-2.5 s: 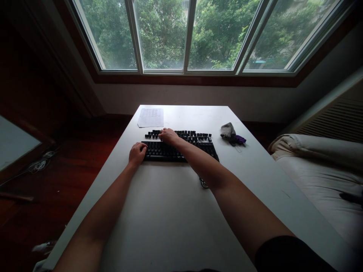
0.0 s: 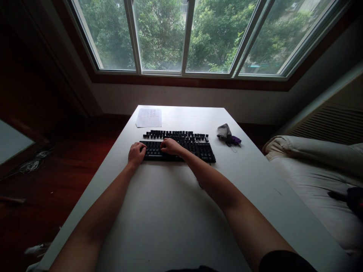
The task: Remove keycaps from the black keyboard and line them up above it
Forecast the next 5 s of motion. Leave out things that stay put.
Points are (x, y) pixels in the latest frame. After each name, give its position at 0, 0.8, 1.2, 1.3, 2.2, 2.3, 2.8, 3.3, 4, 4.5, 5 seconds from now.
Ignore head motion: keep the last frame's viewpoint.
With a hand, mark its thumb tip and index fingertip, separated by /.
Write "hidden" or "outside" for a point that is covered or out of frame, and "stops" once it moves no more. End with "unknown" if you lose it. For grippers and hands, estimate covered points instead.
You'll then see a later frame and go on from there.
right hand: (162, 149)/(161, 149) (156, 146)/(161, 149) (149, 150)/(155, 152) (149, 150)/(155, 152) (167, 139)/(165, 140) (170, 139)/(165, 140) (169, 140)/(166, 138) (166, 140)/(166, 139) (166, 140)/(166, 140) (165, 140)/(165, 139) (171, 136)/(171, 135)

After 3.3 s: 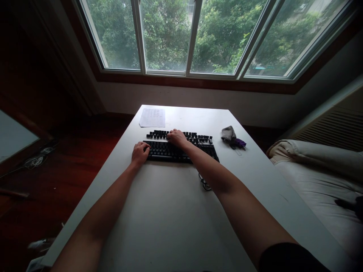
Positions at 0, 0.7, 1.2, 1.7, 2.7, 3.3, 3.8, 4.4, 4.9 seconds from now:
black keycap: (168, 138) (168, 139) (168, 139) (174, 136) (167, 149) (166, 149) (166, 149) (167, 150) hidden
left hand: (149, 148)/(150, 148) (149, 148)/(151, 148) (149, 148)/(150, 148) (147, 147)/(149, 148) (147, 147)/(149, 148) (147, 147)/(149, 147) (147, 147)/(149, 147) (151, 149)/(153, 148) (156, 152)/(160, 148)
right hand: (169, 140)/(169, 139) (169, 140)/(169, 140) (168, 140)/(169, 139) (174, 136)/(174, 135) (168, 150)/(167, 149) (166, 150)/(166, 150) (166, 149)/(167, 150) (167, 149)/(168, 147) (166, 156)/(166, 148)

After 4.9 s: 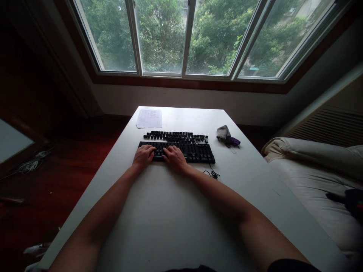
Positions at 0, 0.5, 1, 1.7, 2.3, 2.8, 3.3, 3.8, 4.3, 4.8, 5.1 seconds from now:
left hand: (154, 153)/(157, 149) (154, 153)/(158, 149) (155, 155)/(160, 151) (155, 155)/(162, 152) (156, 155)/(162, 152) (157, 155)/(163, 150) (161, 157)/(166, 151) (164, 159)/(166, 153) (162, 158)/(164, 151) (162, 149)/(164, 148) (169, 141)/(170, 141)

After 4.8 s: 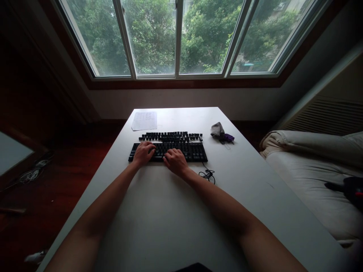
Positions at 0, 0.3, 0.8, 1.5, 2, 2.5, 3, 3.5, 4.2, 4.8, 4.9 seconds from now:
black keycap: hidden hidden (163, 140) (161, 141) (161, 150) (161, 150) (161, 149) hidden hidden hidden hidden
left hand: (155, 149)/(156, 148) (162, 141)/(162, 141) (164, 140)/(162, 140) (161, 142)/(161, 141) (161, 150)/(162, 150) (161, 150)/(161, 150) (161, 149)/(160, 150) (162, 149)/(161, 150) (166, 141)/(167, 139) stops

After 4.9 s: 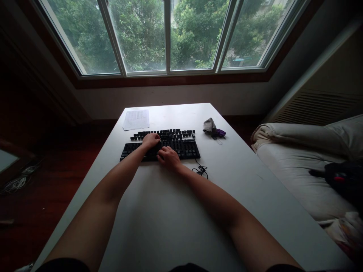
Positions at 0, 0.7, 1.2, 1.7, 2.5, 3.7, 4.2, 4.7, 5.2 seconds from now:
black keycap: (159, 139) (160, 141) (158, 148) (157, 149) (157, 149) hidden hidden hidden hidden
left hand: (159, 140)/(159, 140) (158, 143)/(160, 142) (157, 150)/(158, 149) (157, 149)/(157, 150) (157, 148)/(156, 149) (154, 149)/(154, 149) (153, 149)/(153, 149) stops
right hand: (158, 156)/(160, 157) (158, 156)/(159, 157) (162, 150)/(163, 154) (161, 152)/(162, 155) (160, 153)/(162, 156) (163, 139)/(162, 140) (159, 138)/(161, 138) (158, 138)/(160, 138) (158, 146)/(158, 146)

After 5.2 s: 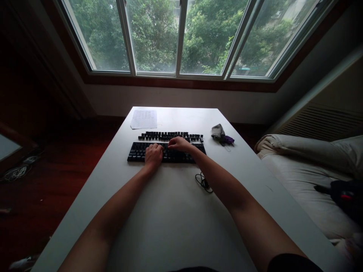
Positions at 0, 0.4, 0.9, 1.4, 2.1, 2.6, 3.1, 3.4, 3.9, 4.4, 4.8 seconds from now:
black keycap: hidden hidden hidden hidden hidden hidden hidden (174, 140) (171, 141) (169, 140) (173, 150)
right hand: (169, 148)/(168, 148) (169, 152)/(169, 152) (169, 152)/(168, 152) (169, 147)/(168, 147) (169, 147)/(168, 146) (177, 139)/(174, 140) (178, 140)/(175, 140) (176, 140)/(174, 140) (172, 141)/(173, 141) (170, 141)/(171, 141) (173, 149)/(174, 150)

